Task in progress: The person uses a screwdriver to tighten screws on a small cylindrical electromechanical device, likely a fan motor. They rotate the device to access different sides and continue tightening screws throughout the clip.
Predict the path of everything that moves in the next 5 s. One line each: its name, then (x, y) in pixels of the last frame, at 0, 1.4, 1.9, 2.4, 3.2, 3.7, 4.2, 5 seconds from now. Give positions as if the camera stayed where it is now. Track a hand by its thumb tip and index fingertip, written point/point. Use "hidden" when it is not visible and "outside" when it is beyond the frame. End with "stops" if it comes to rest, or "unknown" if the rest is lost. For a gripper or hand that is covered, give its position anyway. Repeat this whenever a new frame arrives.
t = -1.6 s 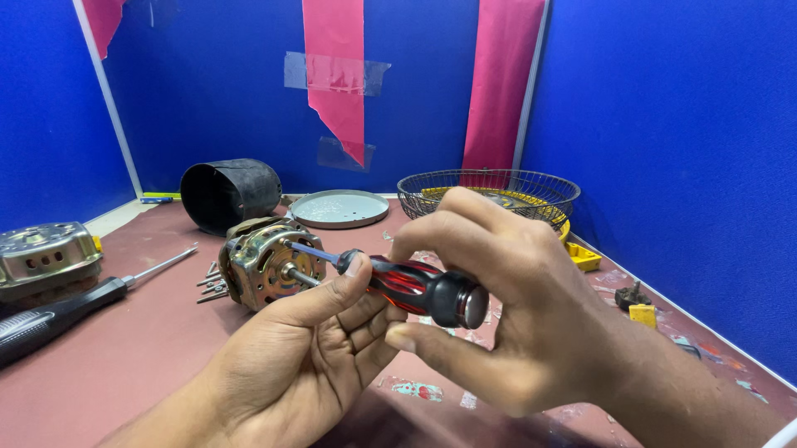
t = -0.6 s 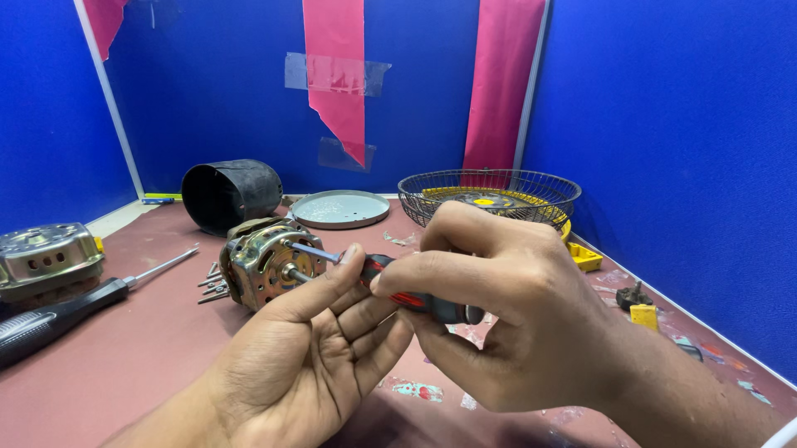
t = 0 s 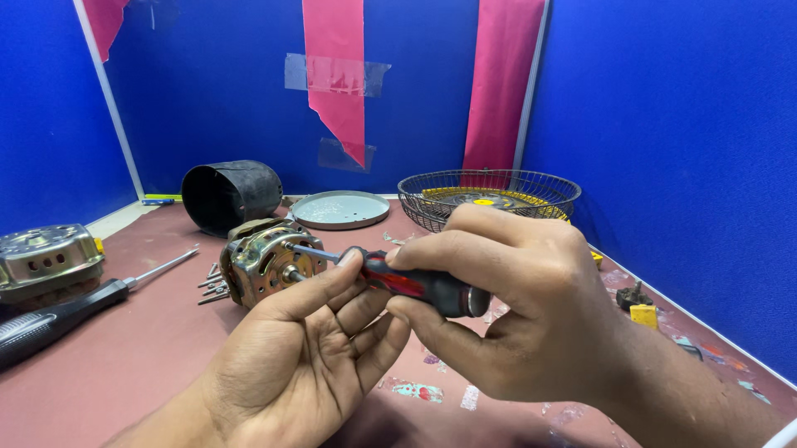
left hand: (342, 257)/(379, 278) (345, 262)/(378, 280) (347, 262)/(373, 285) (351, 253)/(384, 287) (347, 250)/(371, 281) (343, 246)/(373, 285) (335, 255)/(367, 291) (336, 252)/(365, 286)
right hand: (408, 306)/(399, 259) (398, 307)/(405, 251) (408, 318)/(388, 275) (432, 333)/(400, 313) (419, 328)/(381, 299) (411, 331)/(376, 304) (399, 328)/(389, 291) (425, 334)/(390, 317)

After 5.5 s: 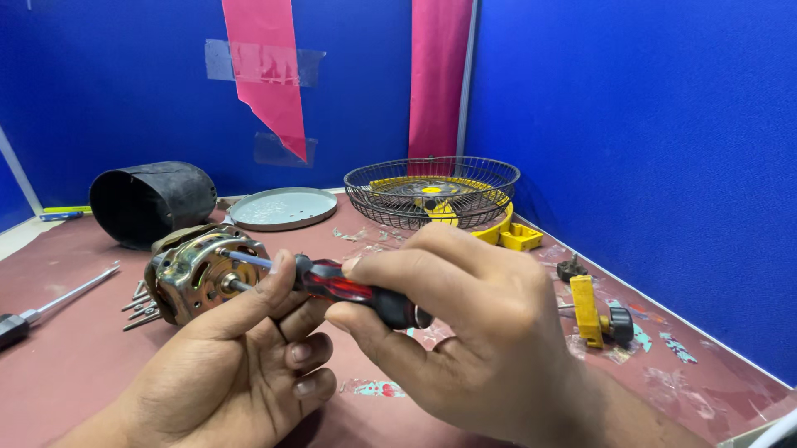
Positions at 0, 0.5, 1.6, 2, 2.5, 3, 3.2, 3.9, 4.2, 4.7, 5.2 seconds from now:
left hand: (277, 260)/(318, 288) (285, 272)/(320, 298) (280, 260)/(309, 293) (277, 261)/(302, 290) (283, 269)/(321, 291) (289, 265)/(331, 291) (285, 266)/(326, 289) (287, 266)/(314, 286) (299, 273)/(328, 294) (289, 269)/(322, 289) (285, 269)/(315, 297)
right hand: (344, 317)/(365, 272) (331, 372)/(356, 254) (355, 331)/(331, 313) (325, 342)/(333, 273) (345, 351)/(356, 259) (378, 327)/(331, 311) (349, 352)/(352, 262) (390, 307)/(335, 292) (389, 312)/(319, 283) (350, 301)/(352, 268) (378, 326)/(342, 302)

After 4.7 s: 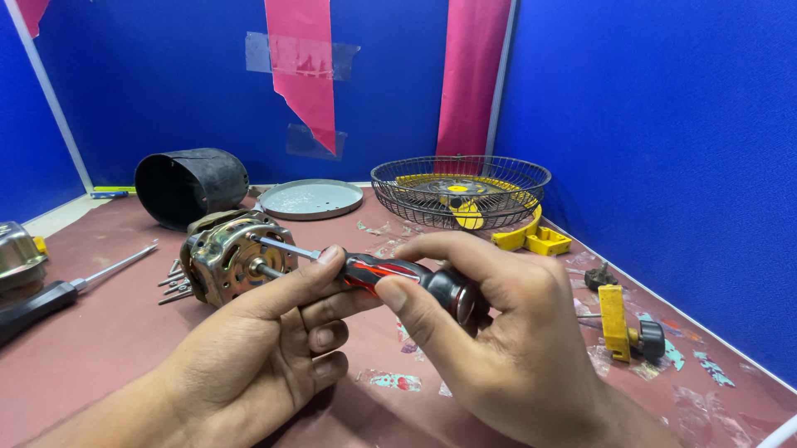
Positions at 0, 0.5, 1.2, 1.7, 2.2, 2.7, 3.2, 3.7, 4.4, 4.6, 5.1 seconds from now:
left hand: (326, 255)/(356, 277) (321, 255)/(348, 284) (315, 239)/(349, 273) (310, 253)/(354, 277) (320, 253)/(342, 288) (324, 254)/(340, 278) (325, 262)/(351, 286) (331, 260)/(357, 284) (324, 252)/(349, 277) (324, 250)/(354, 277) (321, 255)/(347, 277)
right hand: (386, 289)/(389, 257) (411, 315)/(381, 288) (395, 309)/(388, 267) (399, 335)/(388, 247) (394, 321)/(374, 288) (379, 316)/(384, 269) (380, 335)/(385, 261) (404, 316)/(369, 295) (389, 316)/(369, 287) (377, 309)/(387, 264) (384, 339)/(386, 261)

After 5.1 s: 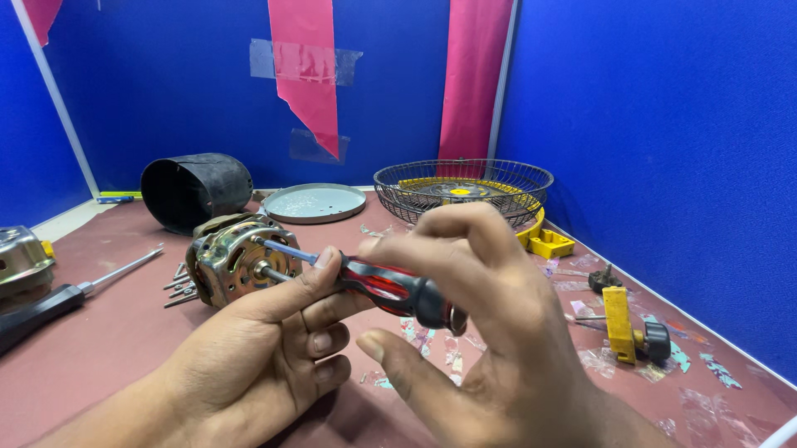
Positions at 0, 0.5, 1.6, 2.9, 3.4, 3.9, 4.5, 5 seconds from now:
right hand: (385, 340)/(387, 263) (398, 321)/(370, 310) (379, 308)/(383, 257) (379, 350)/(383, 260) (412, 323)/(372, 308) (382, 316)/(383, 282) (411, 311)/(379, 288) (377, 322)/(382, 271)

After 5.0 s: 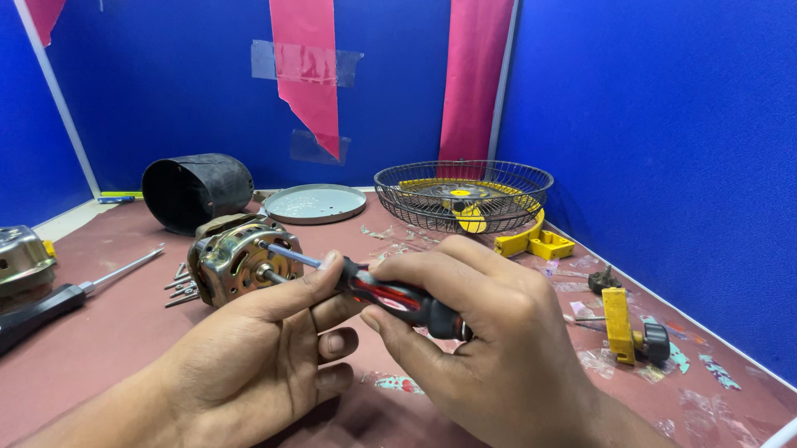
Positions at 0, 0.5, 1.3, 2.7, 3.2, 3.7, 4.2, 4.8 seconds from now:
red and black screwdriver: (360, 283) (354, 264) (371, 152) (344, 199) (317, 213) (359, 198) (368, 235) (386, 209)
metal fan motor with shaft: (242, 261) (242, 261) (239, 275) (261, 295) (270, 297) (269, 297) (267, 303) (267, 305)
left hand: (330, 257)/(352, 285) (335, 261)/(365, 287) (267, 248)/(246, 223) (256, 231)/(278, 266) (268, 231)/(286, 261) (268, 230)/(286, 269) (270, 232)/(266, 277) (234, 244)/(249, 242)
right hand: (375, 323)/(380, 273) (395, 317)/(386, 272) (359, 182)/(363, 188) (301, 233)/(325, 227) (305, 242)/(314, 224) (317, 244)/(337, 225) (370, 273)/(373, 253) (359, 246)/(369, 231)

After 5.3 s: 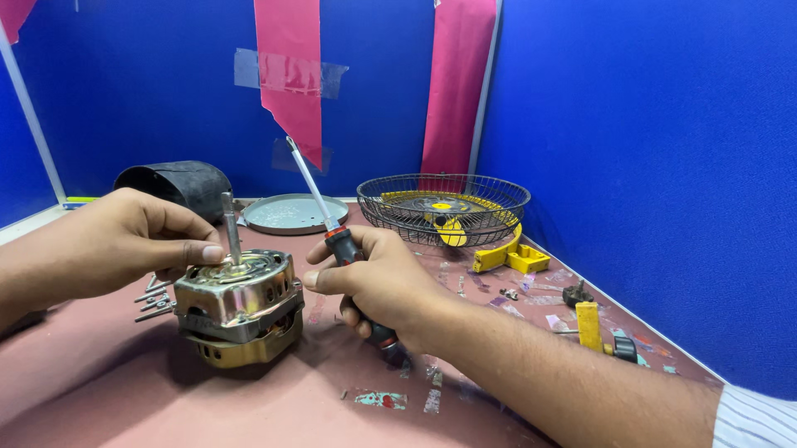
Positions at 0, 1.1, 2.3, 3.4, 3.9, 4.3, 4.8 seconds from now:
red and black screwdriver: (341, 244) (319, 265) (346, 236) (342, 255) (340, 260) stops
metal fan motor with shaft: (238, 306) (242, 306) (249, 268) (228, 251) stops
left hand: (221, 253)/(219, 258) (209, 281)/(253, 252) (229, 242)/(249, 266) (225, 238)/(220, 227) (230, 242)/(224, 224) stops
right hand: (306, 279)/(315, 267) (276, 293)/(299, 276) (327, 256)/(325, 239) (375, 264)/(343, 240) (365, 263)/(355, 245) (362, 267)/(353, 249) (360, 268)/(356, 251)

